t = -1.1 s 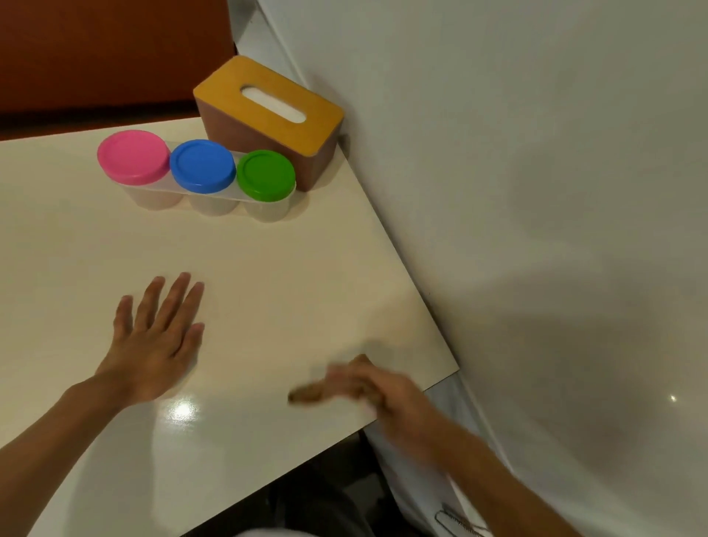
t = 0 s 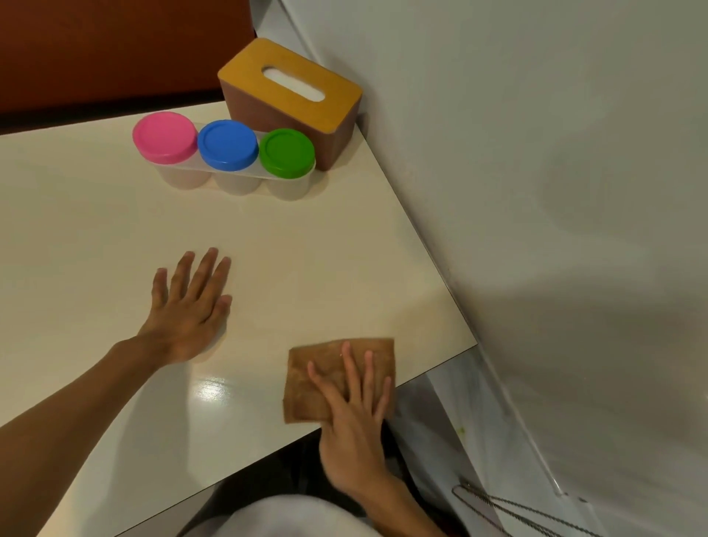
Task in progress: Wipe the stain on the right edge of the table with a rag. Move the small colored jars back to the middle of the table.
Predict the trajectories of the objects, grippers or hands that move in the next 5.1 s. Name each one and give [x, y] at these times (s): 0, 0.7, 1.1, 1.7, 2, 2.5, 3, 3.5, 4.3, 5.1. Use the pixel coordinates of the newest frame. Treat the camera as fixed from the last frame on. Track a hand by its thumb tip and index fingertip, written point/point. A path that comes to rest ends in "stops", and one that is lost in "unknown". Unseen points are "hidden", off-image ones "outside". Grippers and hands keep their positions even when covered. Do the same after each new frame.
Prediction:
brown rag: [338, 380] [306, 331] [336, 264] [379, 210] [368, 214] [363, 217] [363, 210] stops
set of three small jars with pink, blue and green lids: [229, 155] [229, 155] [229, 155] [229, 155] [229, 155] [229, 155] [229, 155] [232, 153] [61, 150] outside
left hand: [224, 297]/[224, 258] [273, 344]/[287, 311] [320, 258]/[313, 226] [362, 202]/[346, 180] [353, 208]/[333, 195] [346, 204]/[329, 205] [218, 144]/[214, 149] [175, 130]/[135, 124] outside outside
right hand: [326, 411]/[301, 362] [301, 311]/[286, 296] [341, 214]/[337, 199] [386, 163]/[379, 155] [377, 177]/[370, 166] [376, 181]/[380, 168] [320, 151]/[321, 151] [288, 155]/[306, 165] [158, 134]/[181, 133] outside

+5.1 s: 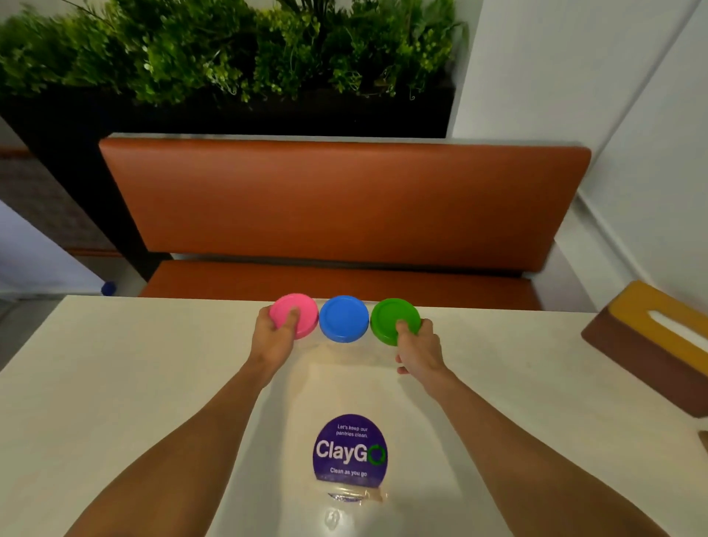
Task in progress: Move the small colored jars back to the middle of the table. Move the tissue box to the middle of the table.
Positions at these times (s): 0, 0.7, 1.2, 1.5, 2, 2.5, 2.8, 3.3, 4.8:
brown tissue box with yellow lid: [667, 344] [667, 344] [667, 344] [667, 344] [667, 344] [667, 344] [666, 344] [641, 346] [592, 365]
left hand: [297, 309]/[277, 302] [296, 303]/[281, 300] [284, 301]/[265, 299] [312, 315]/[304, 303] [526, 392]/[508, 364] [686, 394]/[638, 370] [703, 363]/[642, 354] [694, 337]/[628, 339] [608, 336]/[571, 333]
right hand: [398, 320]/[409, 323] [385, 314]/[396, 317] [394, 317]/[409, 317] [444, 344]/[432, 342] [646, 409]/[631, 402] outside outside [671, 300]/[654, 305] [660, 340]/[639, 333]

